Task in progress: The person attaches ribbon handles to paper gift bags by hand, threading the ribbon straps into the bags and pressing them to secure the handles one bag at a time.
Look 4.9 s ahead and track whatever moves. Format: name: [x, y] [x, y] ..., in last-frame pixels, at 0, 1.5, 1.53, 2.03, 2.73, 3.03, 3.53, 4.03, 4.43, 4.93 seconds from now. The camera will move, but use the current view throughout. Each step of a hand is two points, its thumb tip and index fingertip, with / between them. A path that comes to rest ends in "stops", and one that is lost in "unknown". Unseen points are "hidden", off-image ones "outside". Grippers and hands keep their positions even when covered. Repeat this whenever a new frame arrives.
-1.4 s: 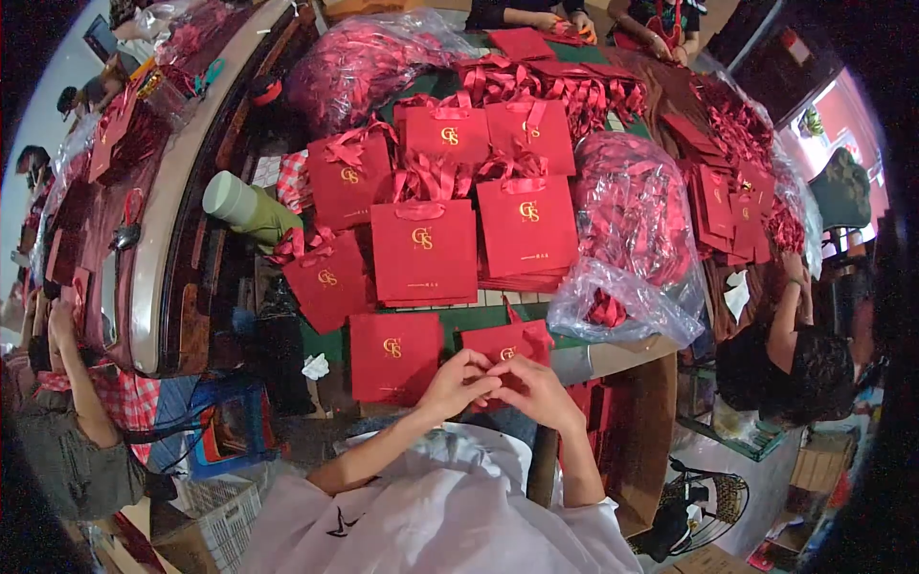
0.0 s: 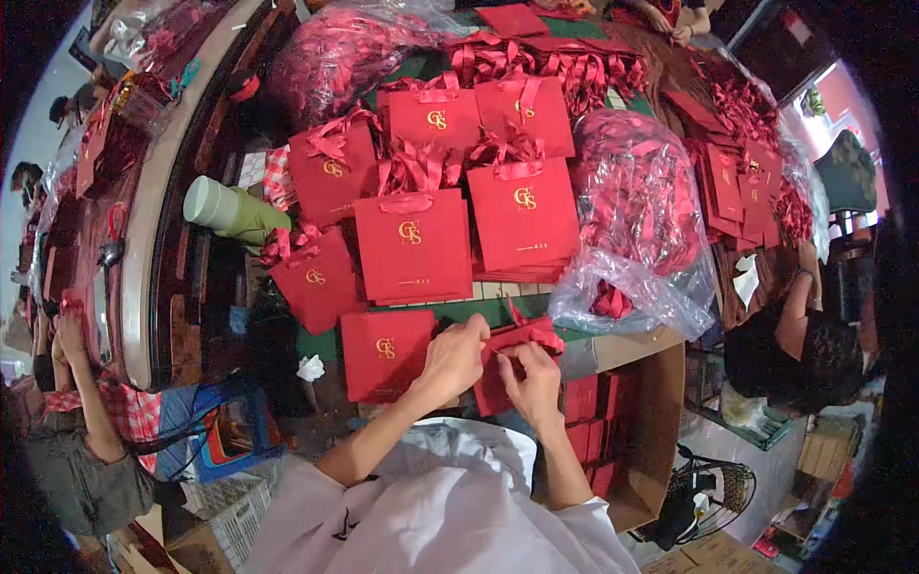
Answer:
red paper gift bag with gold logo: [510, 367] [512, 365] [512, 365] [509, 367] [510, 362] [508, 361] [515, 382] [506, 393] [502, 385] [501, 387]
red satin ribbon handle: [537, 336] [540, 338] [540, 338] [538, 337] [545, 341] [537, 327] [515, 359] [515, 354] [520, 355] [521, 369]
left hand: [479, 344]/[480, 333] [481, 344]/[482, 335] [481, 346]/[481, 336] [481, 352]/[486, 343] [493, 357]/[497, 349] [491, 357]/[488, 347] [502, 372]/[504, 369] [498, 370]/[498, 365] [489, 353]/[484, 343] [497, 325]/[484, 313]
right hand: [504, 358]/[510, 357] [499, 363]/[506, 360] [499, 363]/[506, 361] [507, 366]/[512, 364] [502, 363]/[513, 362] [508, 357]/[515, 348] [516, 356]/[518, 355] [517, 311]/[522, 318] [540, 317]/[544, 318] [526, 324]/[539, 320]

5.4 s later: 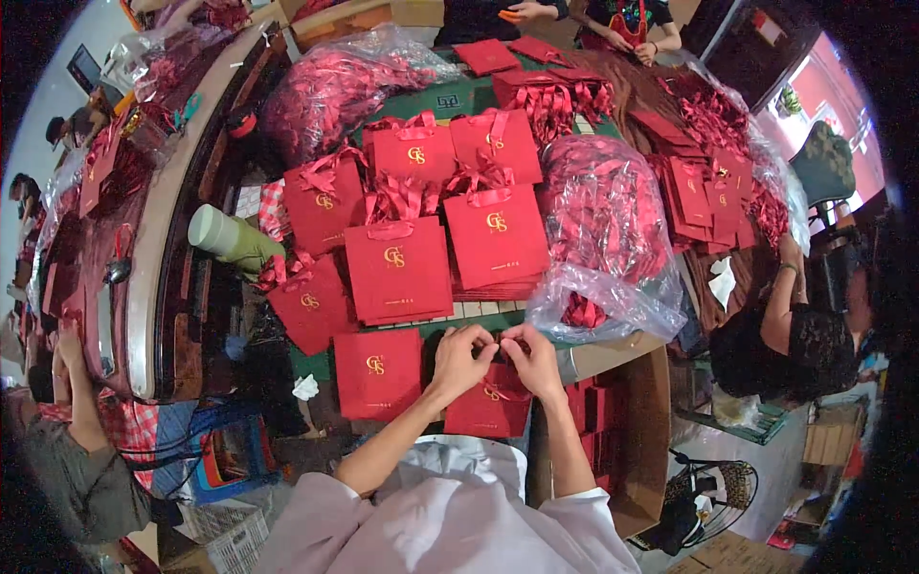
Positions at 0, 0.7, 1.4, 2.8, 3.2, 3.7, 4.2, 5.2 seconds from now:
red paper gift bag with gold logo: [488, 400] [497, 382] [492, 413] [485, 382] [476, 374] [476, 372] [477, 374] [482, 381]
red satin ribbon handle: [503, 382] [514, 350] [531, 353] [494, 318] stops
red satin ribbon handle: hidden hidden hidden [579, 318] [549, 346] [527, 362] [538, 344] [539, 342]
left hand: [494, 348]/[486, 345] [492, 354]/[480, 327] [479, 421]/[475, 374] [512, 395]/[503, 390] [508, 374]/[508, 360] [512, 401]/[513, 399] [479, 363]/[484, 338] [483, 359]/[490, 348]
right hand: [506, 341]/[510, 337] [534, 331]/[529, 334] [552, 315]/[545, 319] [571, 329]/[578, 325] [554, 360]/[562, 359] [519, 390]/[522, 386] [513, 365]/[514, 357] [509, 364]/[513, 361]

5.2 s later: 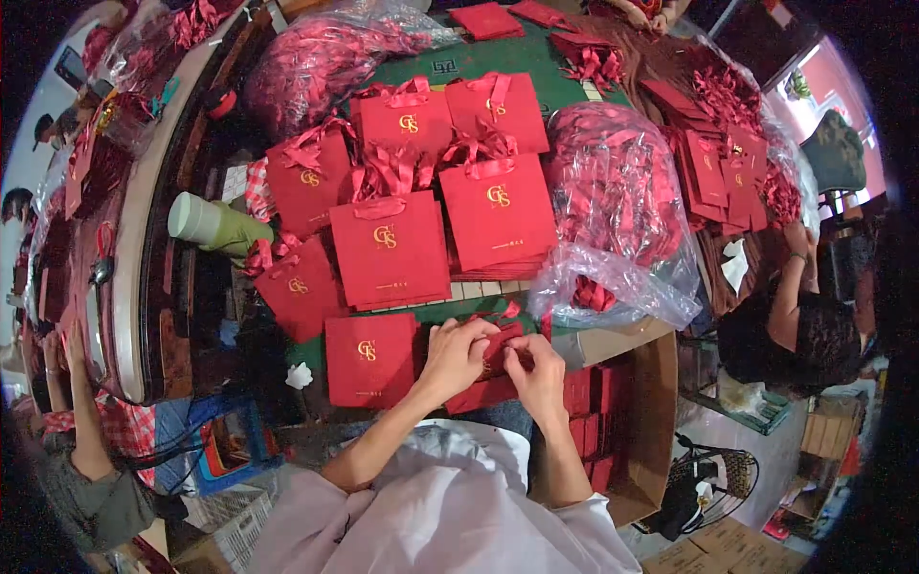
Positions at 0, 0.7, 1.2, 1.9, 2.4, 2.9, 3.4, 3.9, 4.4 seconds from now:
red paper gift bag with gold logo: [482, 369] [485, 375] [487, 375] [494, 376] [494, 384] [495, 382] [491, 388] [478, 363] [480, 361]
red satin ribbon handle: [544, 326] [546, 324] [547, 326] [542, 326] [519, 382] [516, 380] [517, 357] [516, 357] [501, 329]
left hand: [484, 343]/[491, 331] [485, 347]/[492, 337] [487, 351]/[495, 340] [491, 356]/[497, 346] [501, 372]/[504, 365] [497, 377]/[504, 374] [509, 380]/[506, 375] [493, 331]/[487, 324] [505, 387]/[503, 374]
right hand: [512, 349]/[516, 346] [513, 353]/[519, 352] [514, 356]/[518, 355] [508, 353]/[515, 351] [519, 348]/[519, 344] [516, 366]/[507, 358] [528, 313]/[530, 317] [532, 385]/[538, 378] [504, 342]/[510, 343]

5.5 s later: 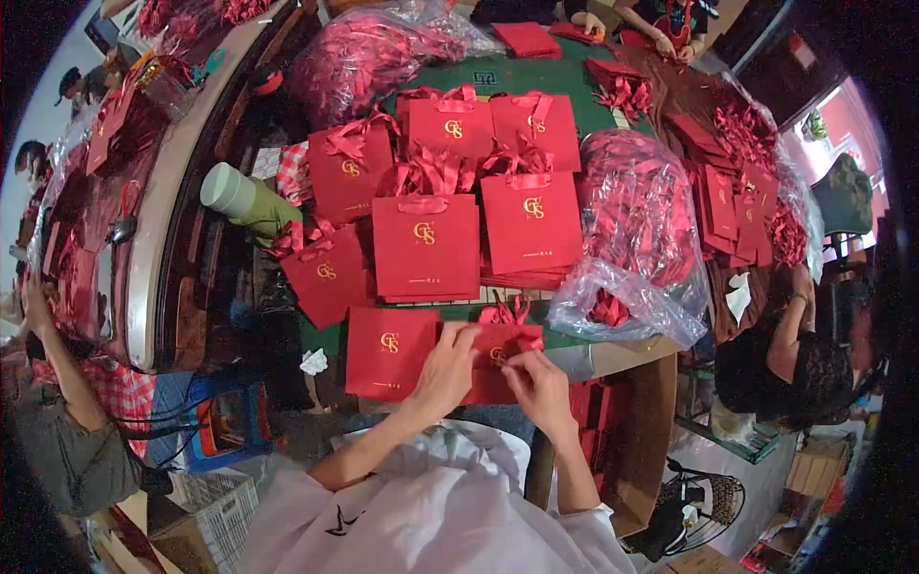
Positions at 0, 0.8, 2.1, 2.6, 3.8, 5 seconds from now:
red paper gift bag with gold logo: [495, 364] [502, 375] [505, 388] [507, 391] [501, 385] [500, 412]
red satin ribbon handle: [528, 342] [530, 337] [516, 357] [514, 363] [520, 369] [540, 354]
left hand: [472, 352]/[478, 328] [481, 349]/[483, 339] [497, 367]/[495, 359] [497, 368]/[494, 361] [504, 330]/[493, 327] [485, 396]/[484, 360]
right hand: [506, 373]/[510, 365] [496, 358]/[504, 358] [512, 356]/[518, 351] [515, 326]/[518, 327] [523, 326]/[524, 319] [560, 313]/[555, 314]

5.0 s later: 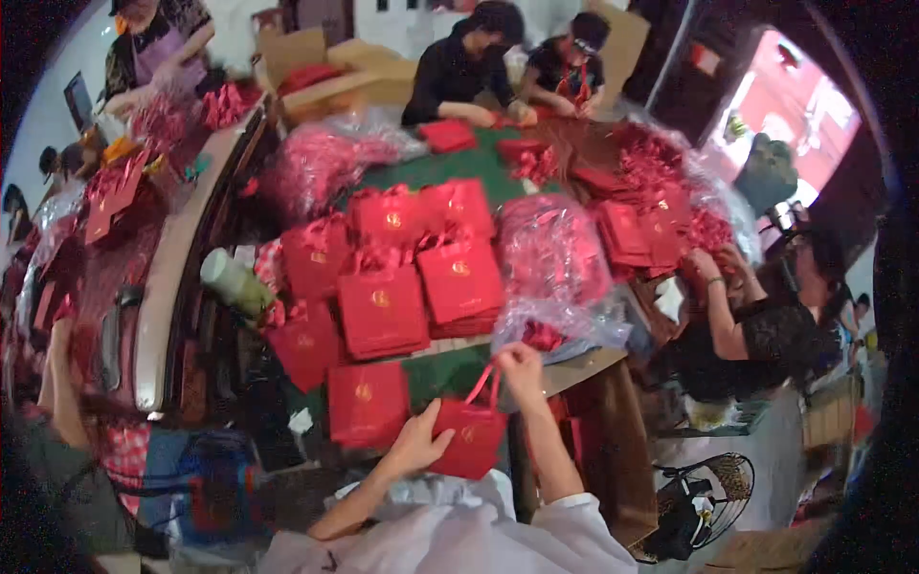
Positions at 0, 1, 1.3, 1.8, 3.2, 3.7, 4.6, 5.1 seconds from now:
red paper gift bag with gold logo: [465, 438] [392, 421] [285, 337] [307, 340] [301, 345] stops
red paper gift bag with gold logo: [368, 402] [368, 402] [368, 402] [368, 402] [457, 383] [443, 395] stops
red satin ribbon handle: [487, 383] [386, 375] [264, 295] [291, 306] [285, 317] stops
red satin ribbon handle: hidden hidden hidden hidden hidden [534, 346] [499, 357] [483, 381]
left hand: [451, 431]/[443, 402] [378, 412]/[364, 380] [271, 328]/[254, 310] [290, 331]/[263, 322] [354, 407]/[331, 389] [355, 416]/[333, 393] [484, 394]/[490, 375] [455, 409]/[460, 414]
right hand: [499, 352]/[495, 355] [448, 397]/[446, 383] [454, 391]/[455, 388] [455, 397]/[456, 396] [491, 381]/[493, 382] [520, 363]/[525, 360] [502, 389]/[502, 384] [466, 412]/[469, 408]

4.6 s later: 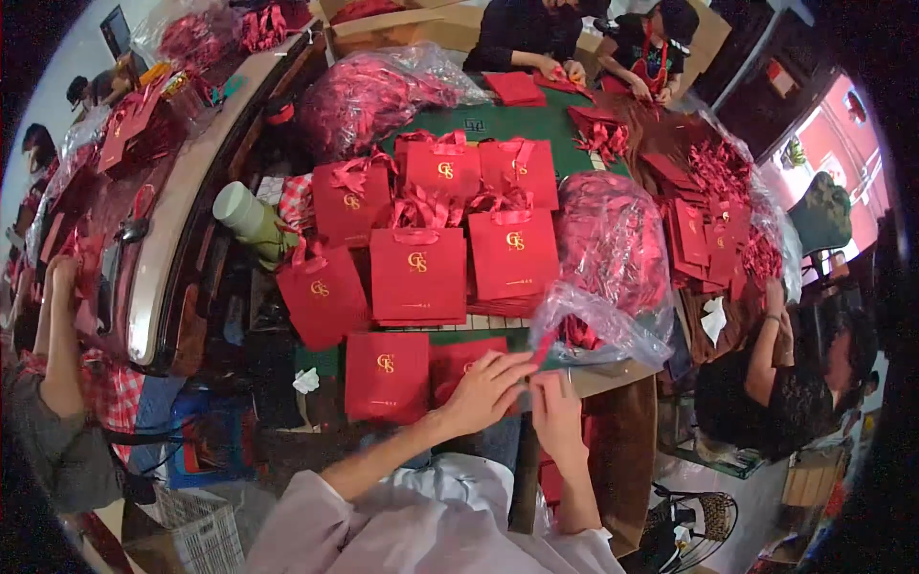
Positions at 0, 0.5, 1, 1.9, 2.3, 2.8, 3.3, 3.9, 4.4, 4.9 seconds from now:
red paper gift bag with gold logo: [465, 372] [465, 372] [475, 379] [479, 392] [483, 395] [484, 403] [488, 406] [484, 403] [481, 396] [483, 387]
red satin ribbon handle: [541, 349] [519, 373] [524, 401] [548, 395] [551, 398] [557, 397] [532, 420] [519, 411] [506, 381] [511, 367]
left hand: [517, 386]/[528, 367] [482, 397]/[486, 403] [479, 367]/[476, 340] [483, 372]/[487, 360] [484, 375]/[491, 364] [487, 382]/[491, 368] [500, 391]/[504, 386] [501, 388]/[500, 381] [491, 375]/[487, 364] [501, 391]/[503, 376]
right hand: [536, 385]/[539, 380] [494, 404]/[498, 401] [522, 403]/[520, 399] [503, 375]/[507, 374] [502, 375]/[507, 372] [504, 373]/[510, 369] [516, 382]/[518, 378] [504, 370]/[506, 371] [526, 388]/[527, 388] [518, 371]/[518, 377]

